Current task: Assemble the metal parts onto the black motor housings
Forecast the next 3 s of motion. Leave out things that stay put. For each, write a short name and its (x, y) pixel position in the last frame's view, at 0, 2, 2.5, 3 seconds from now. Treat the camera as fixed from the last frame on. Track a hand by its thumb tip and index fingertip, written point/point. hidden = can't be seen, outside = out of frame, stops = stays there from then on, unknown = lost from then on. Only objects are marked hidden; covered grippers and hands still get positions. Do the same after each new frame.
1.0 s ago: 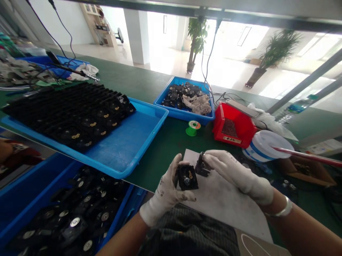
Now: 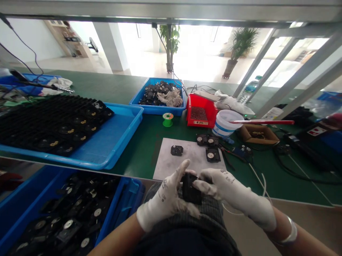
black square motor housing: (191, 188) hidden hidden (217, 184)

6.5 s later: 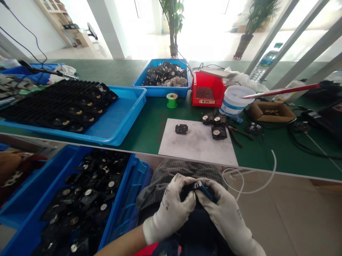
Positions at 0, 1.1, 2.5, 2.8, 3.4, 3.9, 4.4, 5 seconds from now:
black square motor housing: (190, 191) (180, 187) (187, 199) stops
small dark blue hand tool: (207, 191) (215, 197) (205, 200) (205, 199) (210, 199) stops
left hand: (192, 193)/(197, 184) (181, 185)/(186, 176) (187, 208)/(194, 184) (189, 206)/(194, 184) (186, 206)/(190, 182) stops
right hand: (197, 188)/(194, 184) (213, 189)/(208, 189) (199, 195)/(198, 200) (199, 194)/(198, 200) (198, 197)/(197, 201) stops

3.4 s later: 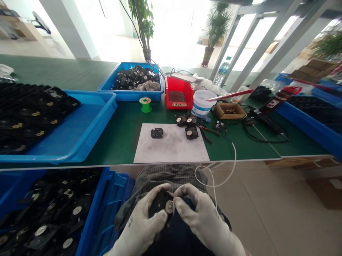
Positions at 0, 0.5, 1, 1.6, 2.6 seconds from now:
small dark blue hand tool: (181, 200) (181, 200) (181, 199) (182, 200) (196, 204)
right hand: (176, 199)/(175, 203) (176, 200)/(176, 205) (175, 200)/(175, 205) (176, 199)/(176, 204) (188, 184)/(184, 200)

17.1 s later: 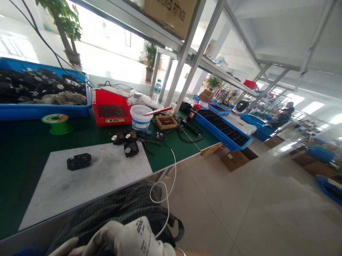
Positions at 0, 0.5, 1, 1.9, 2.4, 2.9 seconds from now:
black square motor housing: hidden hidden (83, 226) outside (73, 255) outside

